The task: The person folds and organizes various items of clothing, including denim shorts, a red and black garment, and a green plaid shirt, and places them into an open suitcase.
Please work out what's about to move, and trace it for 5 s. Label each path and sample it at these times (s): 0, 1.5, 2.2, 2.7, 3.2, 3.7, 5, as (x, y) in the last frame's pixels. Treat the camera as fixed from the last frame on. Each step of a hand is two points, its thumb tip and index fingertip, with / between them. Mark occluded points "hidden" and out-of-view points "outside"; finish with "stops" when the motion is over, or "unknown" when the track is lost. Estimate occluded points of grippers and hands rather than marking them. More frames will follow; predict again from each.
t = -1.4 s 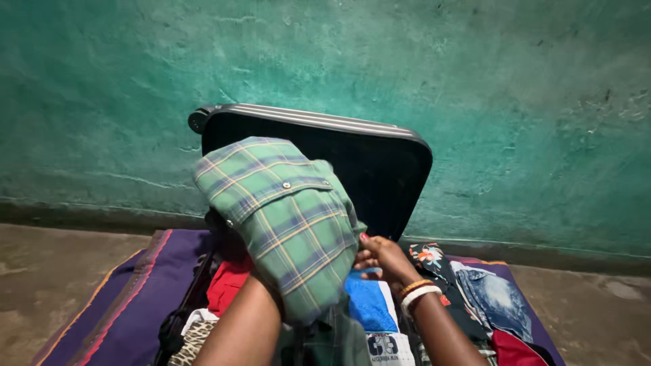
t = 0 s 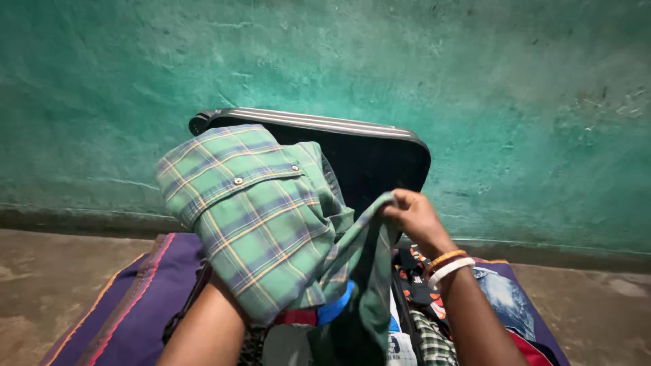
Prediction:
green plaid shirt: (270, 224) hidden hidden (278, 215) (279, 226) (285, 229) (283, 244)
right hand: (383, 214)/(379, 211) (364, 173)/(354, 156) (371, 218)/(371, 212) (369, 248)/(356, 236) (389, 170)/(388, 162) (357, 158)/(359, 153) (305, 182)/(322, 190)

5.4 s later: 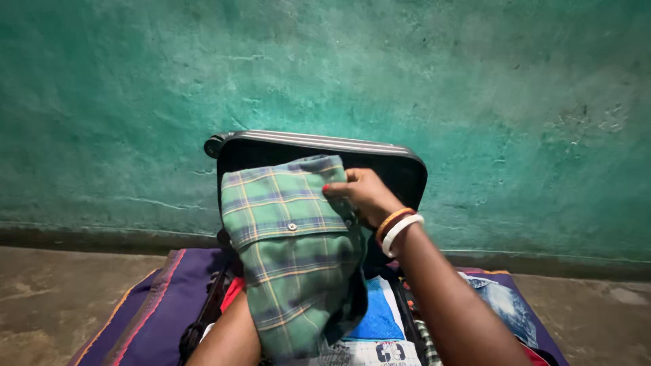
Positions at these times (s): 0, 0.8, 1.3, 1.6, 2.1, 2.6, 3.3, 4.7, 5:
green plaid shirt: (293, 252) (327, 233) (359, 253) (346, 276) (363, 263) (355, 259) (336, 229) (349, 203) (348, 215)
right hand: (324, 189)/(331, 192) (350, 211)/(336, 215) (362, 245)/(342, 248) (381, 264)/(358, 267) (388, 237)/(361, 238) (398, 210)/(368, 209) (391, 196)/(361, 206) (389, 189)/(374, 187) (391, 202)/(377, 202)

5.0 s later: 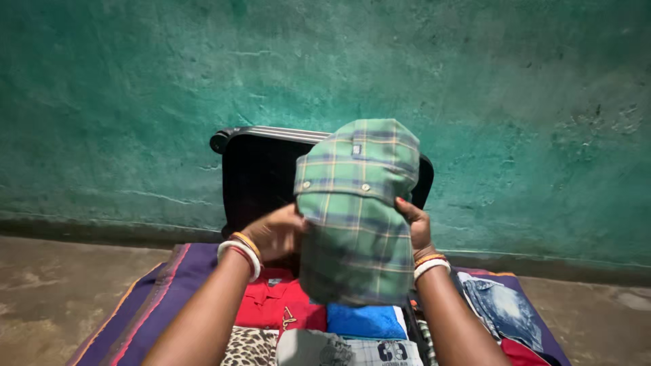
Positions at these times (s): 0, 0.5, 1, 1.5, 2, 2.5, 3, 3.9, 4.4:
green plaid shirt: (357, 213) (356, 238) (359, 255) (353, 261) (356, 273) (355, 268) (356, 249) (391, 263) (438, 275)
left hand: (304, 218)/(325, 208) (316, 199)/(334, 207) (330, 214)/(341, 216) (331, 224)/(338, 220) (333, 222)/(341, 220) (331, 219)/(339, 220) (321, 207)/(336, 214) (360, 246)/(360, 230) (405, 257)/(403, 241)
right hand: (402, 202)/(387, 202) (402, 208)/(383, 208) (400, 207)/(394, 199) (387, 189)/(383, 192) (386, 187)/(380, 203) (387, 189)/(384, 189) (393, 232)/(378, 235) (424, 243)/(418, 240) (472, 253)/(465, 247)

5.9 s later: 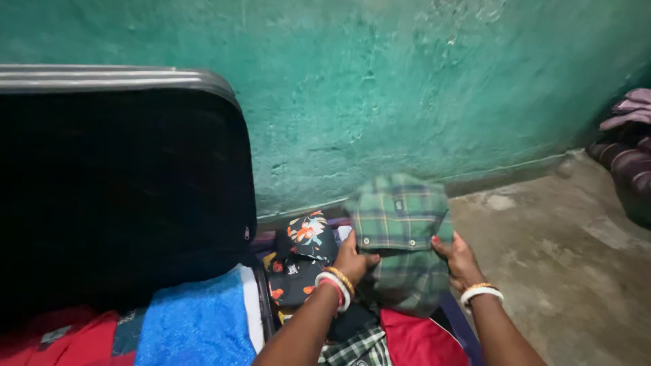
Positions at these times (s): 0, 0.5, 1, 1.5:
green plaid shirt: (401, 244) (392, 256) (398, 257) (400, 256)
left hand: (378, 257)/(372, 229) (378, 260)/(345, 230) (374, 235)/(347, 221) (368, 206)/(357, 216)
right hand: (432, 238)/(430, 226) (418, 246)/(419, 234) (426, 250)/(423, 236) (429, 245)/(431, 236)

